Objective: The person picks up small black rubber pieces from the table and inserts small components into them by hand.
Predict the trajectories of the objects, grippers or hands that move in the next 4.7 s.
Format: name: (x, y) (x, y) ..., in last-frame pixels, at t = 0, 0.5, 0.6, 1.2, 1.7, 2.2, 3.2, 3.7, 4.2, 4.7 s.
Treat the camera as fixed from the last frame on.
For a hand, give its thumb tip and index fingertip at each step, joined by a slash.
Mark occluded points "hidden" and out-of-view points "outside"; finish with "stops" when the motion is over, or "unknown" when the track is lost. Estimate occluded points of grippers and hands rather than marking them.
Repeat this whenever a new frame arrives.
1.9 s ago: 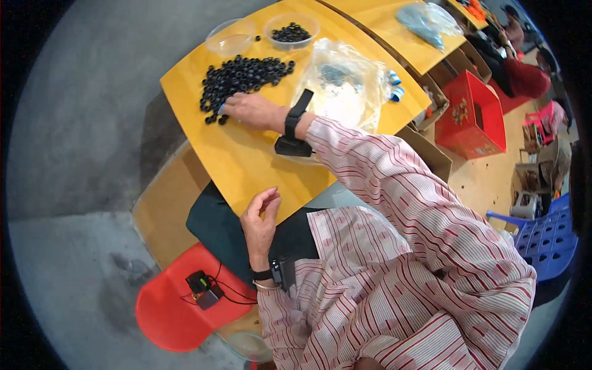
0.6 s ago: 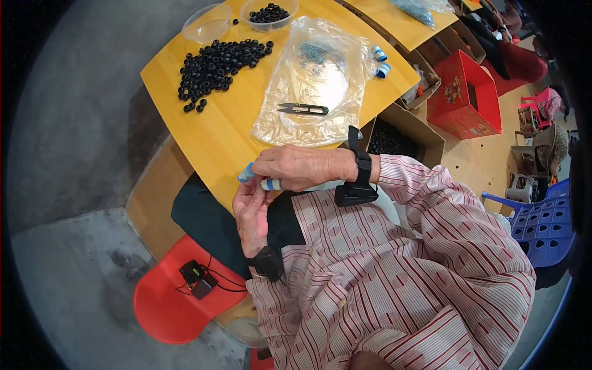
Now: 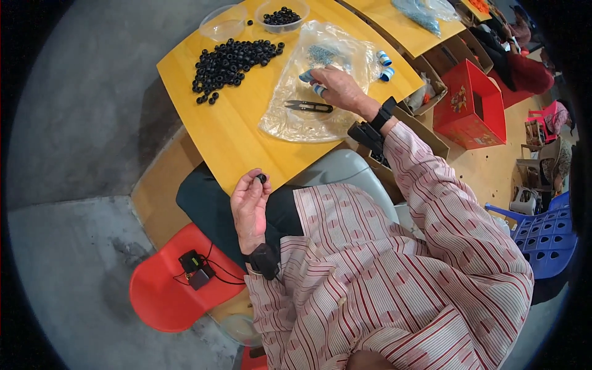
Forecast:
black rubber piece: (262, 178) (256, 179) (252, 182) (264, 186) (268, 186) (267, 189) (267, 189) (270, 177) (273, 167) (275, 160)
left hand: (257, 183)/(258, 171) (250, 185)/(248, 172) (247, 191)/(245, 173) (261, 193)/(254, 178) (259, 192)/(253, 179) (264, 196)/(259, 182) (263, 197)/(260, 183) (268, 197)/(262, 186) (266, 178)/(260, 169) (277, 163)/(272, 158)
right hand: (322, 87)/(313, 80) (325, 91)/(317, 83) (327, 91)/(316, 83) (281, 181)/(263, 172) (288, 186)/(276, 180) (288, 186)/(280, 176) (296, 184)/(285, 177) (299, 195)/(271, 197) (279, 174)/(258, 170) (322, 112)/(312, 104)

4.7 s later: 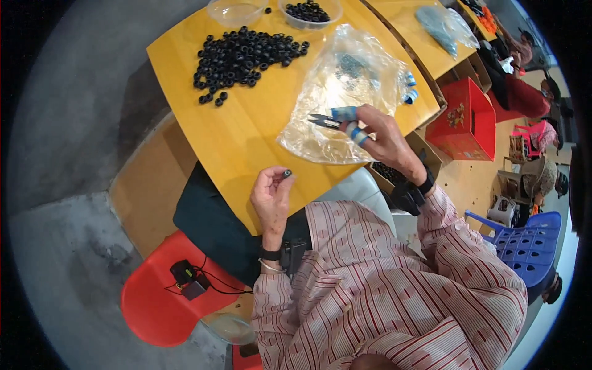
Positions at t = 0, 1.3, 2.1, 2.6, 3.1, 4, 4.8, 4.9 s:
black rubber piece: (287, 173) (296, 176) (298, 175) (296, 175) (297, 175) (297, 173) (278, 191) (278, 195)
black rubber piece: hidden hidden (225, 102) (243, 110) (247, 116) (248, 122) stops
left hand: (290, 177)/(283, 170) (299, 180)/(292, 173) (302, 179)/(295, 173) (301, 178)/(293, 173) (301, 178)/(294, 173) (300, 176)/(293, 170) (286, 194)/(278, 188) (285, 199)/(277, 192)
right hand: (351, 131)/(342, 120) (274, 100)/(254, 98) (261, 107)/(239, 107) (272, 90)/(249, 88) (280, 106)/(255, 106) (245, 90)/(235, 82) (306, 197)/(290, 189) (307, 202)/(293, 195)

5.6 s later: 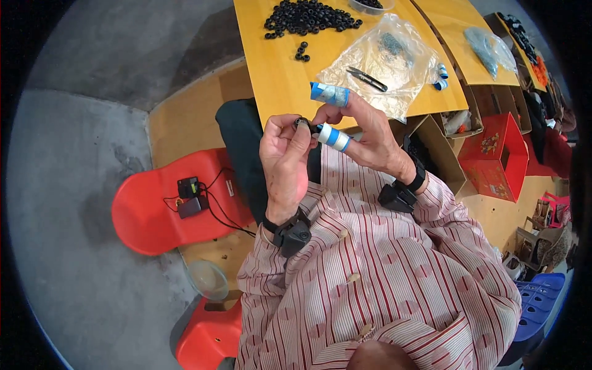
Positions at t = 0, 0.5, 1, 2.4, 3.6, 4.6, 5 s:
black rubber piece: (301, 123) (317, 137) (338, 147) (340, 151) (338, 175) (344, 186) (342, 180)
black rubber piece: (316, 129) (335, 143) (354, 140) (351, 150) (347, 175) (349, 195) (346, 190)
left hand: (302, 127)/(297, 118) (322, 145)/(310, 130) (346, 156)/(334, 140) (343, 156)/(337, 144) (334, 180)/(342, 168) (336, 187)/(342, 176) (335, 194)/(324, 168)
right hand: (323, 133)/(315, 92) (346, 139)/(336, 101) (362, 139)/(349, 102) (363, 149)/(357, 135) (358, 192)/(346, 161) (353, 210)/(350, 176) (354, 200)/(356, 169)

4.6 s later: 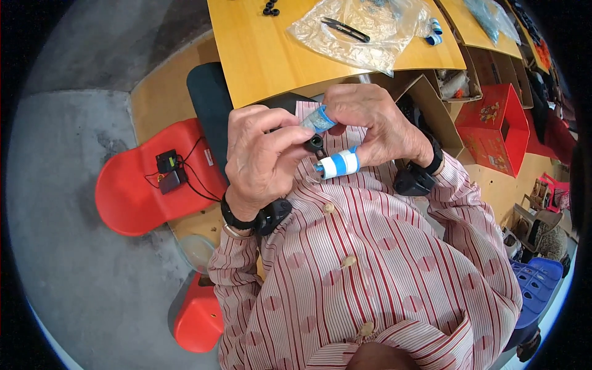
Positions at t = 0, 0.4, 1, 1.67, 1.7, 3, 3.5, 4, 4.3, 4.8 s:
black rubber piece: (314, 143) (312, 137) (303, 139) (305, 141) (304, 141) (303, 144) (304, 154) (304, 163) (302, 165) (305, 144)
black rubber piece: (321, 154) (317, 149) (308, 149) (310, 150) (310, 150) (309, 152) (309, 162) (308, 173) (306, 172) (305, 157)
left hand: (306, 146)/(307, 131) (304, 154)/(288, 123) (295, 144)/(285, 111) (300, 142)/(289, 112) (300, 142)/(289, 112) (320, 181)/(297, 114) (327, 183)/(305, 122) (330, 193)/(311, 130) (328, 196)/(309, 137) (309, 167)/(299, 131)
right hand: (326, 173)/(322, 132) (328, 161)/(328, 124) (319, 161)/(312, 125) (317, 162)/(302, 127) (317, 162)/(301, 127) (317, 161)/(315, 133) (318, 171)/(321, 141) (319, 182)/(329, 153) (317, 184)/(326, 157) (321, 148)/(304, 144)

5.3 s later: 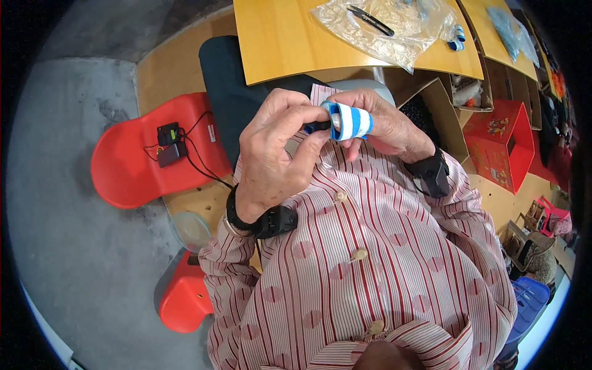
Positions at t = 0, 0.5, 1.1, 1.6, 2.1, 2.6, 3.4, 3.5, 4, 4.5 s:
black rubber piece: (314, 127) (318, 124) (318, 121) (320, 116) (316, 117) (317, 137) (321, 149) (323, 152) (322, 158) (324, 152)
black rubber piece: (325, 125) (331, 121) hidden hidden hidden (321, 147) (323, 160) (324, 161) hidden hidden
left hand: (319, 134)/(321, 114) (321, 133)/(320, 115) (321, 129)/(318, 113) (312, 136)/(312, 108) (317, 137)/(307, 100) (346, 188)/(319, 104) (347, 203)/(330, 113) (346, 202)/(329, 115) (346, 202)/(333, 123) (346, 192)/(334, 116)
right hand: (346, 120)/(318, 123) (350, 107)/(324, 127) (341, 105)/(318, 131) (345, 91)/(316, 112) (328, 124)/(317, 123) (326, 166)/(333, 129) (329, 174)/(343, 143) (328, 175)/(343, 145) (330, 172)/(346, 150) (332, 158)/(346, 140)

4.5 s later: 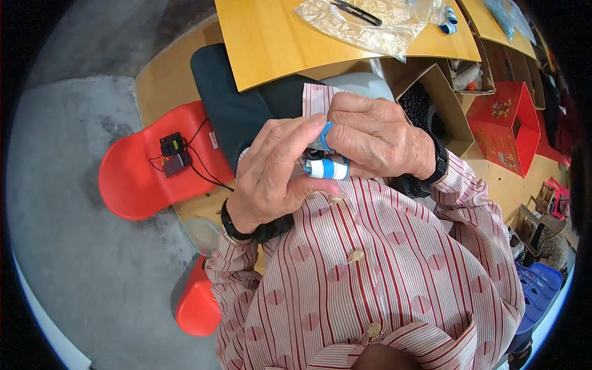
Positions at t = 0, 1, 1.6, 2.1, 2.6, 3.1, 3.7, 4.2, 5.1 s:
black rubber piece: hidden hidden hidden hidden outside outside outside (313, 1) (289, 80)
left hand: (341, 193)/(320, 118) (276, 107)/(274, 84) (280, 41)/(273, 30) outside outside outside outside outside (297, 36)/(293, 39)
right hand: (325, 160)/(336, 141) (463, 113)/(461, 104) (469, 75)/(468, 61) (430, 48)/(425, 29) (412, 46)/(405, 29) (408, 50)/(403, 31) (410, 51)/(404, 32) (412, 49)/(405, 32) (420, 25)/(418, 15)

